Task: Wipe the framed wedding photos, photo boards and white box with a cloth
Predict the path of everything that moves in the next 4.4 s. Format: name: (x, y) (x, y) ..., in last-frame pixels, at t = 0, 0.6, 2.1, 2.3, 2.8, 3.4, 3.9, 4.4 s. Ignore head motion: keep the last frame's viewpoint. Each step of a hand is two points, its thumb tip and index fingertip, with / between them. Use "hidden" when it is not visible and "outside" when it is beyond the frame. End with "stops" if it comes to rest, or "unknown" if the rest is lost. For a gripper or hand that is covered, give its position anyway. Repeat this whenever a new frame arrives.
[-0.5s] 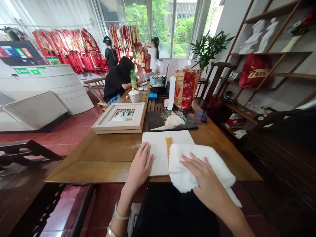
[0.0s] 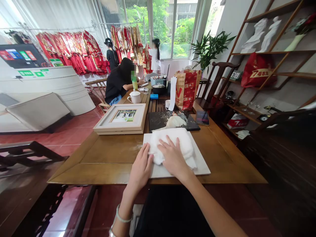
white cloth: (174, 145) (173, 145) (196, 144) (177, 145) (219, 159) (229, 158) stops
white photo board with yellow stand: (174, 157) (174, 156) (174, 154) (174, 156) (171, 154) (171, 155) (168, 160) (158, 166)
left hand: (152, 155)/(150, 145) (152, 155)/(149, 144) (154, 156)/(153, 146) (149, 154)/(149, 144) (152, 156)/(144, 144) (151, 157)/(144, 142) (145, 155)/(132, 144) (133, 154)/(120, 139)
right hand: (168, 160)/(157, 148) (169, 158)/(156, 145) (192, 156)/(179, 141) (175, 159)/(161, 145) (225, 176)/(201, 159) (191, 184)/(186, 158) (179, 185)/(177, 162) (180, 185)/(167, 164)

